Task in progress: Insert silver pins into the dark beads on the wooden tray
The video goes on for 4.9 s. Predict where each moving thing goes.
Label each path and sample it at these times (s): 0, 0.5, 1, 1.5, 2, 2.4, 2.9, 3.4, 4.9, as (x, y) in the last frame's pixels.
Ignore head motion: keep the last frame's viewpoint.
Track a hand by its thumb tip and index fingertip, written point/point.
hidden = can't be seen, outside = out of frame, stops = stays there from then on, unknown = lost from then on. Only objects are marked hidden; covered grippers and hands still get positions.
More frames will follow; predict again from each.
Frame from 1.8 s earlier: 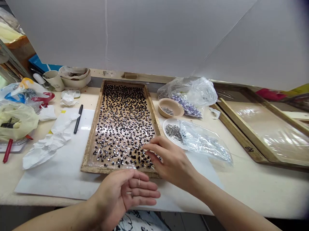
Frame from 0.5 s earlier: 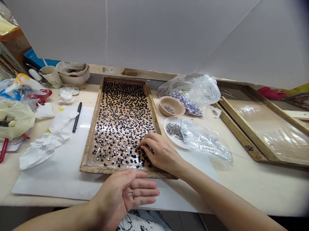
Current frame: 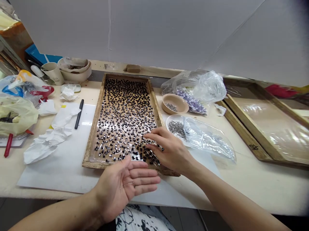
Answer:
few silver pins: (133, 184) hidden hidden hidden hidden hidden (128, 179) hidden hidden
left hand: (130, 156)/(149, 165) (124, 152)/(146, 159) (127, 154)/(149, 165) (133, 164)/(149, 176) (132, 163)/(149, 175) (132, 162)/(149, 174) (125, 149)/(145, 160) (125, 150)/(143, 162) (109, 156)/(126, 163)
right hand: (149, 143)/(143, 138) (137, 179)/(128, 181) (146, 183)/(139, 186) (142, 147)/(140, 151) (140, 147)/(140, 151) (141, 147)/(140, 152) (149, 156)/(140, 156) (135, 176)/(127, 179) (136, 147)/(133, 151)

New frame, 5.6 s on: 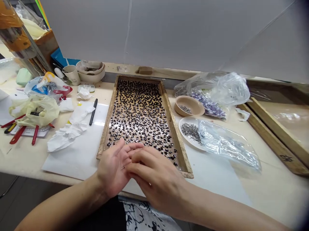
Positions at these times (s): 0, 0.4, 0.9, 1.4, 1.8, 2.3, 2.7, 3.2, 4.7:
large white tissue: (68, 133) (68, 133) (68, 133) (68, 133) (68, 133) (68, 133) (66, 130) (164, 104) (232, 96)
left hand: (125, 139)/(143, 144) (133, 151)/(152, 158) (91, 141)/(101, 136) (78, 126)/(87, 121) (79, 126)/(87, 122) (60, 130)/(57, 119) (62, 138)/(63, 135) (171, 101)/(173, 116) (158, 91)/(191, 103)
right hand: (135, 172)/(126, 174) (134, 190)/(128, 187) (156, 152)/(151, 155) (150, 149)/(146, 154) (150, 149)/(146, 154) (157, 154)/(149, 151) (156, 165)/(145, 163) (159, 130)/(164, 87) (247, 85)/(234, 84)

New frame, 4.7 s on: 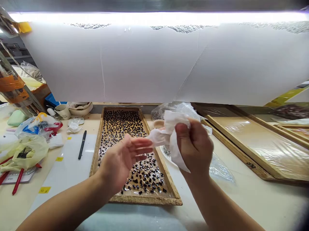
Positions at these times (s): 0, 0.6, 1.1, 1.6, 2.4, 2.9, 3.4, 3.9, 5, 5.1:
large white tissue: (173, 133) (126, 143) (147, 128) (152, 154) (153, 148) (151, 137) (141, 146) (147, 148) (133, 142) (131, 138)
left hand: (127, 132)/(149, 140) (132, 140)/(150, 135) (124, 141)/(154, 124) (144, 159)/(155, 127) (143, 144)/(152, 142) (133, 141)/(136, 131) (122, 131)/(123, 128) (123, 123)/(135, 138) (125, 134)/(124, 125) (119, 131)/(122, 124)
right hand: (175, 128)/(169, 126) (133, 161)/(121, 143) (160, 128)/(152, 119) (144, 160)/(140, 165) (152, 149)/(148, 155) (152, 134)/(151, 140) (152, 133)/(150, 130) (146, 137)/(145, 135) (141, 138)/(142, 141) (145, 134)/(144, 134)

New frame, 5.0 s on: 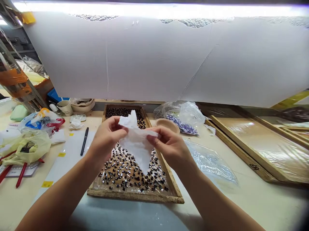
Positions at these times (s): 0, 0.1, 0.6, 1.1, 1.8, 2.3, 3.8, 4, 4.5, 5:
large white tissue: (137, 140) (135, 136) (130, 135) (133, 146) (130, 143) (141, 134) (147, 124) (135, 130) (114, 135) (98, 146)
black pen: (84, 141) (84, 141) (84, 141) (84, 141) (84, 141) (84, 141) (84, 141) (82, 142) (93, 145) (94, 147)
left hand: (130, 131)/(129, 122) (124, 128)/(126, 121) (126, 130)/(127, 125) (123, 127)/(125, 124) (132, 124)/(130, 123) (139, 134)/(138, 126) (89, 124)/(87, 126) (84, 143)/(82, 140) (98, 153)/(96, 146) (101, 157)/(101, 155)
right hand: (146, 136)/(146, 139) (150, 131)/(149, 132) (149, 136)/(148, 123) (144, 142)/(140, 139) (141, 141)/(146, 129) (150, 133)/(149, 128) (160, 124)/(165, 124) (142, 128)/(146, 127) (116, 131)/(121, 131) (102, 144)/(106, 142)

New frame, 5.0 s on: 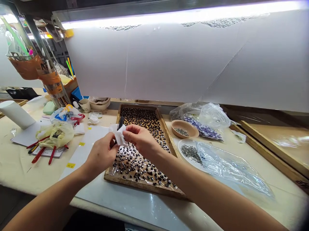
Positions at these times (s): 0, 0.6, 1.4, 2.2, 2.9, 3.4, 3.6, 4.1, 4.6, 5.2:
large white tissue: (118, 134) (125, 141) (121, 136) (133, 154) (112, 153) (83, 139) (82, 140) (80, 136) stops
black pen: (119, 131) (120, 143) (119, 149) (101, 131) stops
left hand: (119, 145)/(119, 144) (121, 149)/(123, 147) (121, 156)/(124, 152) (101, 138)/(99, 136) (112, 140)/(122, 144) (82, 141)/(86, 144) (79, 143)/(80, 146) (89, 140)/(80, 138) (83, 142)/(80, 138) (83, 147)/(83, 141)
right hand: (122, 132)/(125, 132) (124, 139)/(133, 136) (127, 134)/(124, 128) (132, 141)/(130, 141) (118, 150)/(110, 138) (137, 169)/(123, 160) (157, 179)/(143, 172) (203, 195)/(190, 178) (198, 202)/(194, 192) (198, 201)/(191, 194)

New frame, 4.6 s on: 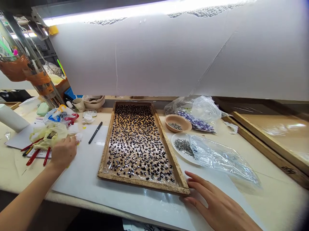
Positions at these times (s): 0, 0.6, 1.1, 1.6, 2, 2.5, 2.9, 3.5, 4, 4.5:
wooden tray of dark beads: (136, 142) (136, 142) (136, 143) (137, 136) (137, 132) stops
flat clear plastic bag: (222, 158) (222, 158) (222, 158) (222, 158) (222, 158) (222, 158) (217, 151) (229, 144) (243, 152) (243, 152)
left hand: (76, 142)/(74, 138) (76, 147)/(76, 142) (97, 174)/(97, 176) (99, 165)/(101, 165) (99, 162)/(100, 162) (107, 166)/(108, 161) (106, 166)/(107, 161) (106, 169)/(107, 164) (109, 163)/(119, 160) (107, 162)/(116, 164)
right hand: (188, 193)/(185, 184) (188, 192)/(182, 186) (191, 189)/(186, 188) (189, 178)/(187, 182) (187, 174)/(187, 179) (222, 166)/(217, 154) (239, 169)/(230, 165) (259, 164)/(250, 159) (205, 153)/(199, 147) (193, 149)/(186, 147)

